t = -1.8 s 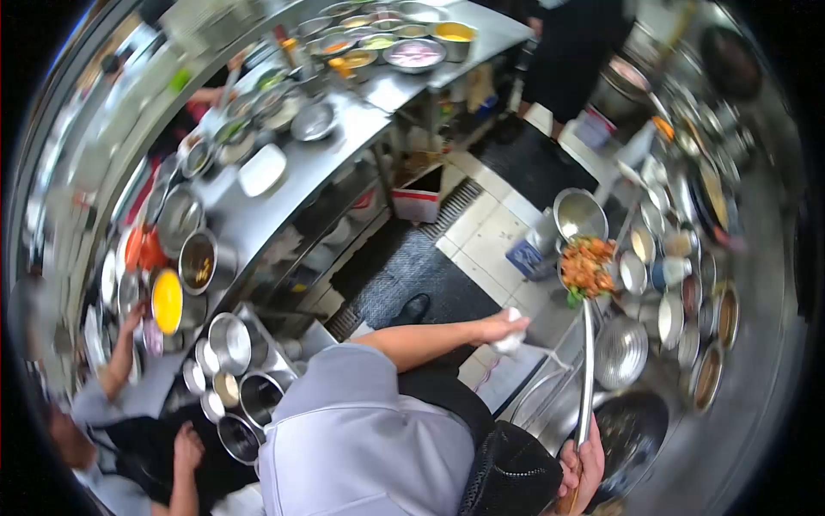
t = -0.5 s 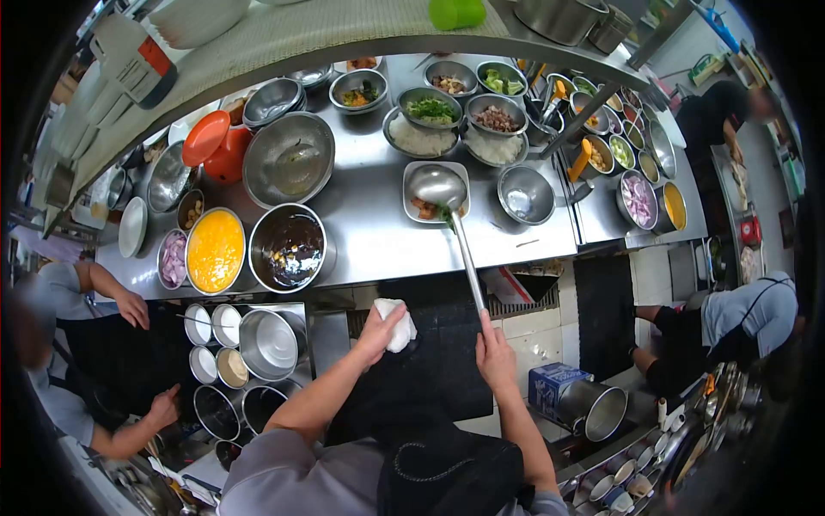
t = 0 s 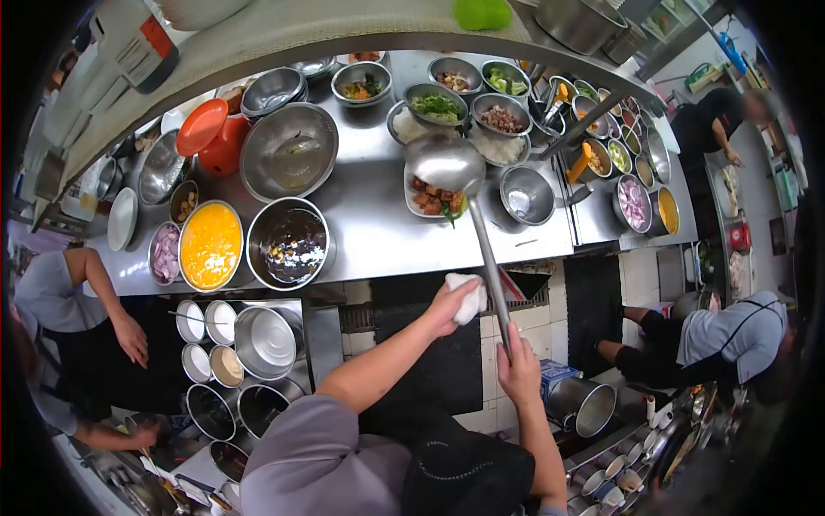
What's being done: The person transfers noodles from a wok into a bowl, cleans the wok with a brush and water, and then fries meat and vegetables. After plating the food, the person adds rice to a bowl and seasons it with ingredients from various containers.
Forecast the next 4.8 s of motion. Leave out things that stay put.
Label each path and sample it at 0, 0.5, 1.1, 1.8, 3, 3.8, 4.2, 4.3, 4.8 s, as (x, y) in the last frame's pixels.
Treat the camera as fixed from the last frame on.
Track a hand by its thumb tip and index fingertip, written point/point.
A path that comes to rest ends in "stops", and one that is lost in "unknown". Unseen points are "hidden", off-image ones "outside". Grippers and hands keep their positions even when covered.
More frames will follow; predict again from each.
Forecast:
long steel ladle with wooden handle: (477, 222) (479, 231) outside outside outside outside outside outside outside
white cloth: (468, 295) (507, 257) (520, 487) (523, 508) hidden hidden hidden hidden (522, 507)
left hand: (475, 278)/(479, 277) (511, 234)/(510, 235) (521, 482)/(533, 474) (525, 500)/(545, 497) outside outside outside outside (552, 507)/(555, 508)
right hand: (500, 345)/(511, 318) (498, 366)/(516, 335) outside outside outside outside outside outside outside

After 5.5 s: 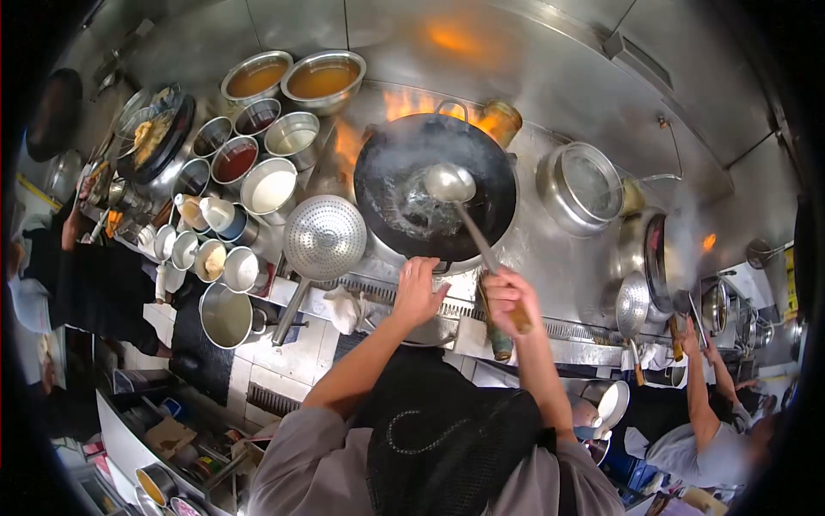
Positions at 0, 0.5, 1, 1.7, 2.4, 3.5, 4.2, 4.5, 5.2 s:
long steel ladle with wooden handle: (470, 230) (371, 217) (355, 204) (335, 189) (377, 218) (436, 207) (542, 309) (526, 319) (504, 256)
bamboo wok brush: (495, 325) (491, 306) (441, 194) (443, 191) (443, 173) (578, 189) (633, 273) (616, 292) (416, 194)
left hand: (449, 284)/(439, 264) (352, 278)/(340, 257) (331, 277)/(325, 255) (320, 258)/(320, 235) (339, 277)/(354, 283) (370, 304)/(368, 284) (431, 366)/(433, 341) (474, 374)/(470, 357) (344, 312)/(324, 300)
right hand: (507, 267)/(506, 265) (489, 328)/(506, 308) (454, 224)/(462, 202) (452, 207)/(450, 191) (455, 206)/(464, 176) (604, 217)/(602, 182) (651, 304)/(657, 277) (619, 320)/(632, 304) (427, 213)/(441, 203)

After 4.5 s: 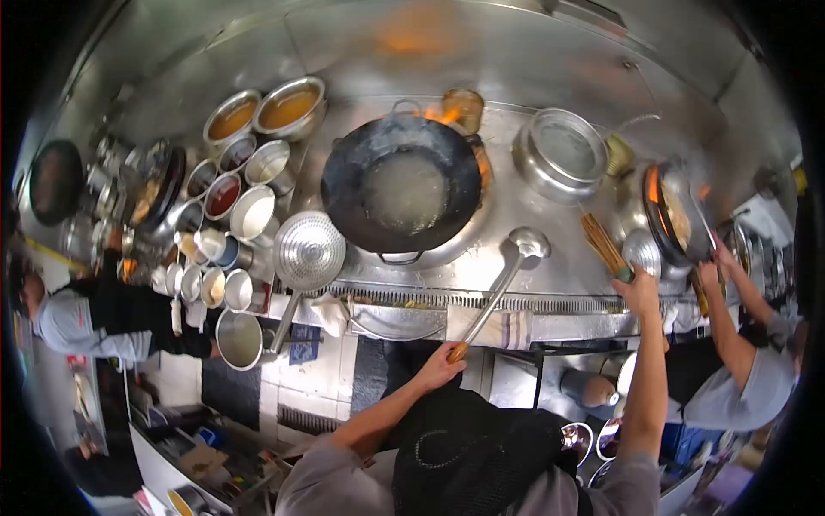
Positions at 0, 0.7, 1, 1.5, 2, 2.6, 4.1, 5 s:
long steel ladle with wooden handle: (498, 293) (511, 267) stops
white cloth: (330, 313) (334, 313) (329, 308) (385, 274) (380, 265) (382, 262) (383, 267) (383, 268)
bamboo wok brush: (607, 250) (380, 192) (439, 167) (397, 231) (362, 188) (363, 203) (416, 172) (435, 219)
left hand: (467, 361)/(462, 345) (335, 317)/(316, 309) (330, 304)/(326, 297) (368, 257)/(384, 258) (389, 254)/(388, 250) stops
right hand: (615, 280)/(627, 260) (392, 209)/(406, 197) (445, 180)/(458, 166) (425, 231)/(428, 214) (373, 205)/(383, 192) (378, 218)/(386, 201) (420, 191)/(433, 181) (450, 229)/(455, 208)

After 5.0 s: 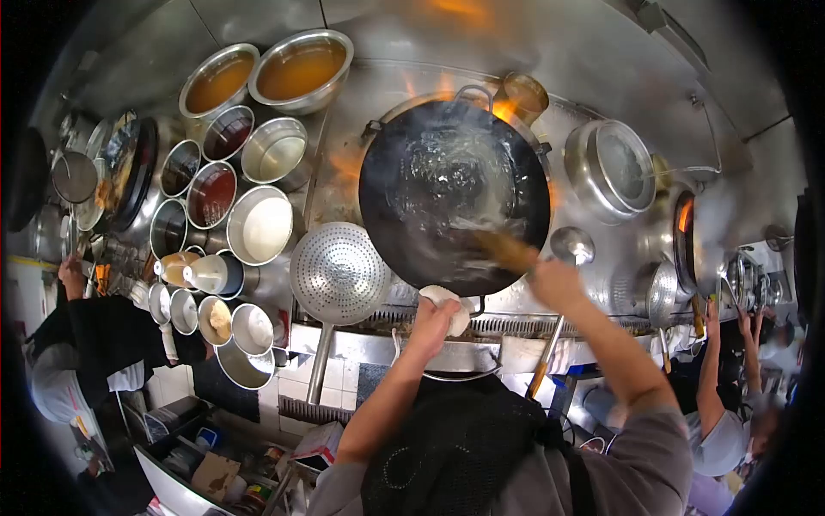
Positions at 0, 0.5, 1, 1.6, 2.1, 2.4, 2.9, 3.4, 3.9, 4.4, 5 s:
white cloth: (447, 310) (446, 309) (445, 309) (445, 306) (447, 309) (446, 304) (447, 314) (482, 354) (515, 354) (474, 333) (458, 310)
black wok: (454, 199) (456, 197) (456, 197) (459, 199) (455, 196) (460, 199) (472, 211) (492, 234) (577, 243) (507, 210) (475, 211)
bamboo wok brush: (509, 253) (432, 225) (443, 166) (464, 221) (424, 176) (497, 268) (548, 347) (575, 307) (638, 326) (608, 232) (606, 339)
left hand: (456, 301)/(451, 290) (455, 300)/(452, 290) (453, 300)/(450, 292) (455, 298)/(455, 292) (455, 299)/(454, 291) (454, 293)/(451, 284) (453, 300)/(447, 292) (484, 339)/(471, 327) (506, 350)/(502, 326) (476, 322)/(457, 304) (464, 294)/(461, 290)
right hand: (528, 270)/(533, 243) (455, 255)/(464, 230) (447, 196)/(466, 180) (483, 252)/(491, 226) (431, 211)/(440, 191) (519, 291)/(517, 259) (538, 377)/(570, 351) (585, 342)/(572, 313) (648, 319)/(634, 317) (603, 271)/(624, 243) (587, 374)/(611, 349)

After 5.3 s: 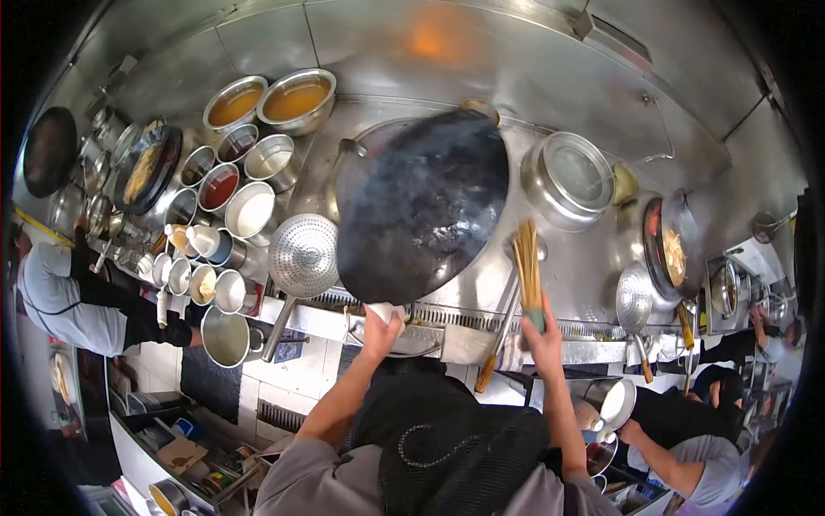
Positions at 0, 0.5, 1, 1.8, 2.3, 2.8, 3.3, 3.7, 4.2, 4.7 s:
white cloth: (385, 311) (380, 279) (392, 282) (385, 282) (326, 325) stops
black wok: (423, 206) (400, 195) (400, 192) (398, 189) (389, 195) stops
bamboo wok brush: (528, 275) (528, 160) (362, 211) (380, 241) (536, 205) (473, 304) stops
left hand: (396, 311)/(380, 292) (387, 275)/(377, 263) (397, 273)/(388, 272) (386, 267)/(384, 275) (330, 327)/(321, 316) (330, 379)/(307, 377) outside outside outside outside
right hand: (522, 316)/(542, 288) (532, 190)/(541, 163) (381, 222)/(386, 195) (393, 245)/(394, 224) (507, 242)/(539, 226) (480, 311)/(489, 286) (313, 405)/(294, 385) outside/(284, 511) outside outside

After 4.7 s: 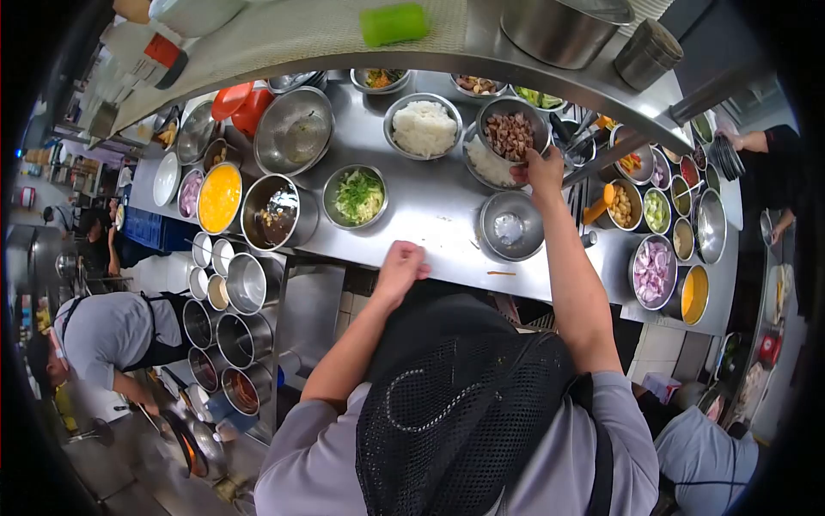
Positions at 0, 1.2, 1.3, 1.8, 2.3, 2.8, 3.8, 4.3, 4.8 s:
small steel meat bowl: (512, 132) (371, 99) (371, 87) hidden hidden hidden hidden hidden hidden
diced meat: (509, 134) (532, 248) (532, 248) (532, 248) (532, 248) (532, 248) hidden hidden hidden
steel bowl of white rice: (494, 163) (494, 163) (494, 163) (504, 156) (532, 207) (566, 452) (579, 494) (567, 510) (583, 495)
left hand: (422, 245)/(417, 244) (337, 115)/(354, 118) (356, 118)/(373, 126) (491, 170)/(487, 160) (497, 220)/(497, 199) (553, 450)/(565, 438) (584, 485)/(585, 483) (574, 499)/(575, 499) (585, 487)/(588, 487)
right hand: (530, 146)/(535, 143) (567, 266)/(566, 265) (571, 269)/(572, 269) (534, 336)/(547, 335) (519, 430)/(521, 425) outside outside outside outside

